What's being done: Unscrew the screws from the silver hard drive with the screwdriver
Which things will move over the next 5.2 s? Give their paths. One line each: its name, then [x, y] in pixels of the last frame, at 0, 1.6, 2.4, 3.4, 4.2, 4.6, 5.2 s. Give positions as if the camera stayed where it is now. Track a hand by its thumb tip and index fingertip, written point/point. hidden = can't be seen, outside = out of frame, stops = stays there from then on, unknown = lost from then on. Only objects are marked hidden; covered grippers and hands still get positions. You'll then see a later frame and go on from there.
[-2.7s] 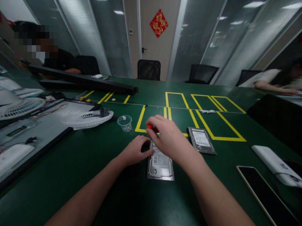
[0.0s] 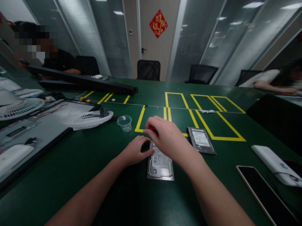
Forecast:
right hand: [147, 131]/[148, 132] [150, 128]/[147, 128] [149, 129]/[148, 129] [151, 128]/[144, 125] [150, 128]/[146, 126] [149, 128]/[147, 127] [151, 126]/[147, 126]

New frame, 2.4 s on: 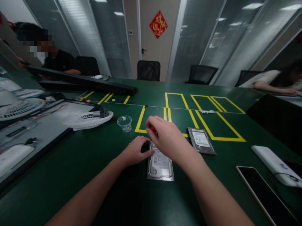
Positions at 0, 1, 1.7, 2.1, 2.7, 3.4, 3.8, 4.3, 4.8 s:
right hand: [149, 129]/[148, 129] [151, 128]/[144, 126] [150, 128]/[146, 126] [149, 128]/[147, 128] [151, 126]/[147, 126] [151, 126]/[147, 126] [151, 126]/[147, 123] stops

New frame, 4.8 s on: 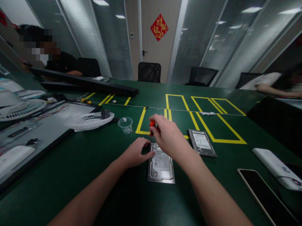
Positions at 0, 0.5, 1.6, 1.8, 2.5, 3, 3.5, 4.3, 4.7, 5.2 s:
right hand: [153, 126]/[149, 123] [152, 127]/[148, 123] [152, 119]/[148, 120] [149, 115]/[149, 120] [154, 114]/[151, 122] [151, 115]/[152, 121] [153, 114]/[150, 120] [153, 115]/[151, 122] [155, 114]/[152, 121] [152, 113]/[150, 121]

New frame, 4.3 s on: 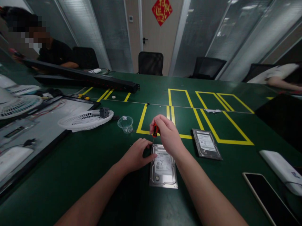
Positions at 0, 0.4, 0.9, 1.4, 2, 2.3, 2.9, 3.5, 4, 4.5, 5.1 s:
right hand: [156, 118]/[153, 126] [158, 116]/[155, 124] [155, 117]/[152, 125] [154, 119]/[150, 125] [156, 120]/[153, 125] [155, 121]/[154, 126] [156, 118]/[154, 126] [156, 116]/[151, 127] [149, 121]/[150, 128] [153, 119]/[154, 126] [151, 119]/[155, 125]

